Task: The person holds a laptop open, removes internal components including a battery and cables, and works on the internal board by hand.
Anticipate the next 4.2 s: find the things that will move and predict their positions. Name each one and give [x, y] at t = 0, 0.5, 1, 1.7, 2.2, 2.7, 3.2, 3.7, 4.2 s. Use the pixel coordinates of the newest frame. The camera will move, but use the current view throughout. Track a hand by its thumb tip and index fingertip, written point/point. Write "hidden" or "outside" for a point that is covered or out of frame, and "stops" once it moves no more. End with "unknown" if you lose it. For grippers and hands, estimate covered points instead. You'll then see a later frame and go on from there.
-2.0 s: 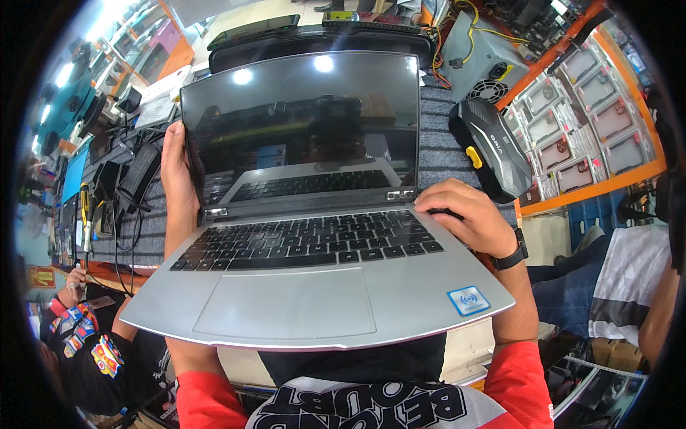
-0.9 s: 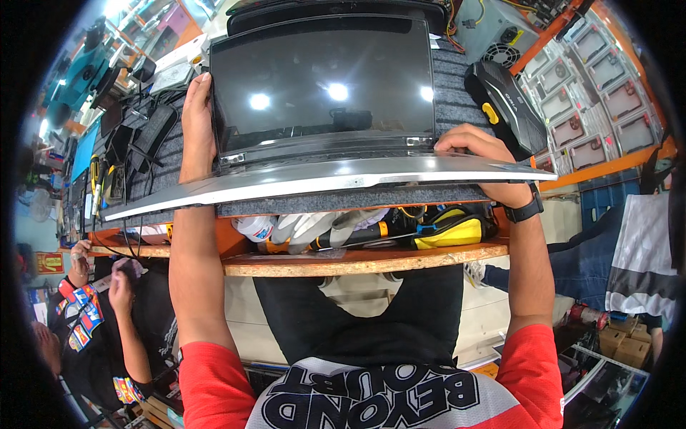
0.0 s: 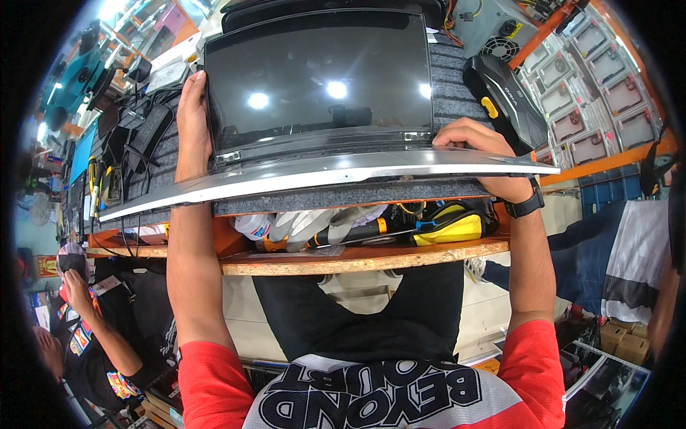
silver laptop: [323, 145] [324, 145] [321, 141] [323, 141] [324, 142] [323, 142] [315, 136] [317, 169] [319, 159]
left hand: [201, 75]/[211, 69] [202, 74]/[212, 70] [204, 72]/[216, 69] [203, 72]/[215, 68] [204, 73]/[214, 69] [203, 74]/[213, 70] [198, 79]/[211, 76] [208, 131]/[218, 131] [222, 128]/[226, 131]
right hand: [458, 156]/[442, 143] [454, 155]/[441, 142] [453, 154]/[446, 141] [453, 155]/[445, 142] [452, 156]/[444, 141] [457, 164]/[445, 131] [527, 170]/[474, 133] [540, 196]/[492, 164] [533, 149]/[490, 136]

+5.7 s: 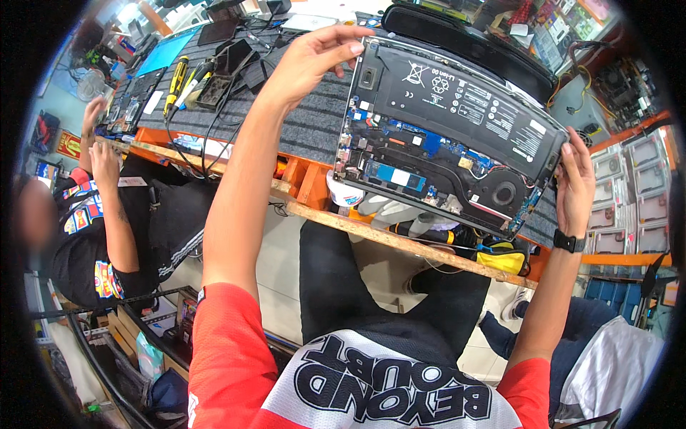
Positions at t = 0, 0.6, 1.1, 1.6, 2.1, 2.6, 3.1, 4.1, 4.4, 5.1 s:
silver laptop: [445, 137] [433, 156] stops
left hand: [362, 50]/[371, 38] [371, 79]/[376, 76] [340, 175]/[338, 170] [386, 311]/[384, 307] [385, 316]/[383, 311] [386, 289]/[386, 277] [362, 99]/[363, 104] [369, 129]/[377, 109] [369, 128]/[377, 108] [374, 101]/[382, 89]
right hand: [567, 148]/[567, 129] [535, 138]/[524, 138] [538, 148]/[530, 142] [531, 141]/[526, 133] [540, 157]/[537, 146] [541, 149]/[535, 152] [490, 121]/[481, 127] [397, 124]/[392, 140] [399, 122]/[389, 138] [386, 138]/[388, 128]

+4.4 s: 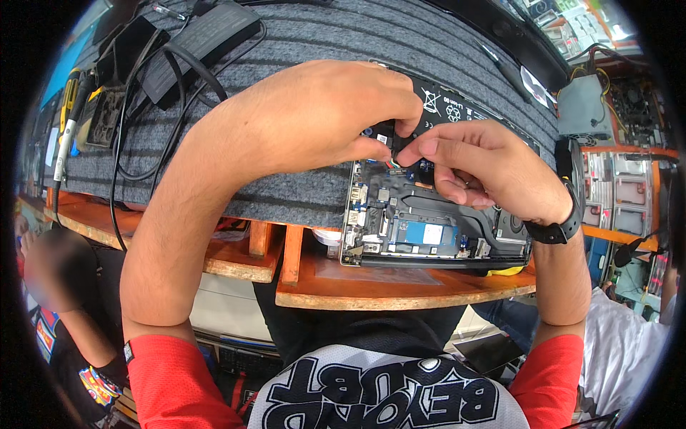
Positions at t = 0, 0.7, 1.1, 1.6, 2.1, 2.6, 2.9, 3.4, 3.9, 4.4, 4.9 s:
left hand: [379, 154]/[395, 122] [390, 110]/[406, 88] [388, 111]/[404, 88] [386, 115]/[402, 89] unknown
right hand: [433, 150]/[409, 167] [411, 174]/[411, 156] [409, 161]/[409, 145] [424, 184]/[414, 168] [422, 217]/[400, 213] [417, 235]/[396, 219] [405, 233]/[394, 217] [412, 232]/[404, 217] [422, 224]/[401, 212] [429, 214]/[409, 209] [424, 216]/[408, 213]

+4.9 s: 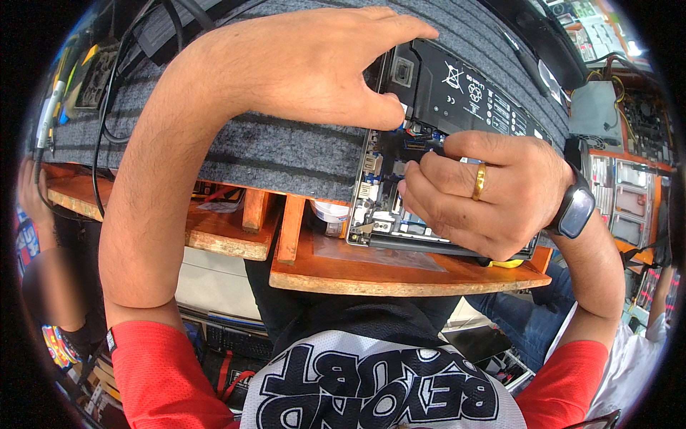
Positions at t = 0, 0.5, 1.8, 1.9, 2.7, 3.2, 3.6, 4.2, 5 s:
left hand: [420, 124]/[430, 30] [424, 128]/[427, 22] [406, 100]/[437, 20] [409, 101]/[441, 20] [391, 97]/[430, 20] [394, 96]/[435, 22] [422, 107]/[451, 30] [370, 208]/[379, 184] [363, 201]/[367, 183]
right hand: [439, 195]/[423, 190] [438, 193]/[426, 191] [415, 191]/[399, 180] [415, 191]/[399, 180] [412, 194]/[399, 179] [405, 196]/[398, 182] [441, 180]/[430, 160] [435, 193]/[425, 165] [426, 207]/[418, 189]

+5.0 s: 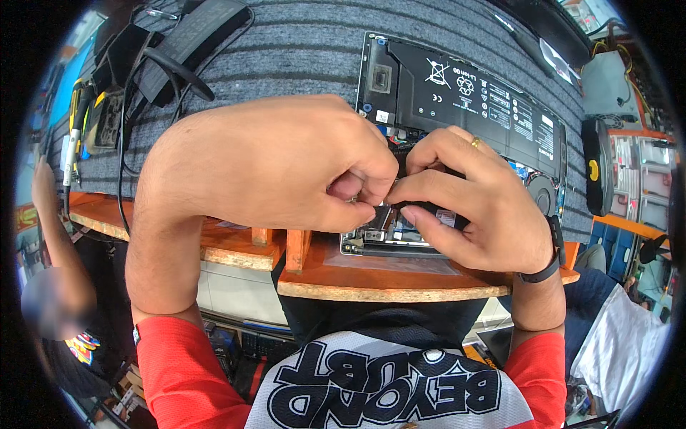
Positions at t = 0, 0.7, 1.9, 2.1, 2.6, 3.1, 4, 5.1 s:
left hand: [352, 213]/[354, 196] [368, 236]/[358, 210] [356, 206]/[339, 218] [357, 206]/[339, 217] [362, 207]/[340, 215] [364, 208]/[340, 213] [363, 207]/[341, 207] [365, 206]/[340, 203]
right hand: [421, 213]/[408, 197] [427, 201]/[413, 188] stops

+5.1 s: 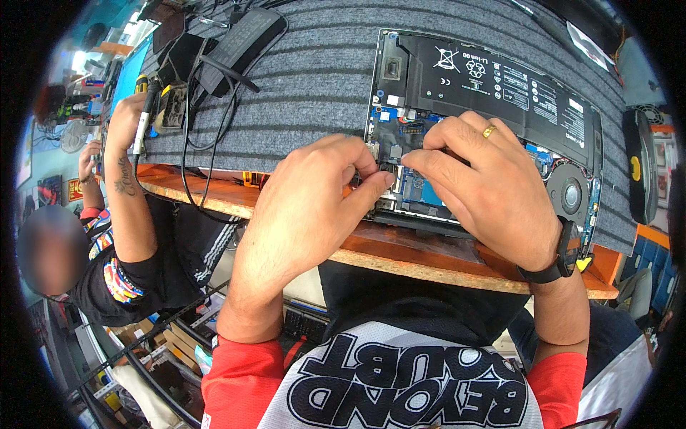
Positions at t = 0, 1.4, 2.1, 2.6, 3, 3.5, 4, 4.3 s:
left hand: [382, 179]/[361, 176] [379, 177]/[357, 168] [385, 173]/[357, 168] [384, 175]/[362, 165] [377, 173]/[364, 166] [378, 170]/[368, 167] [373, 195]/[375, 168] [370, 216]/[374, 185]

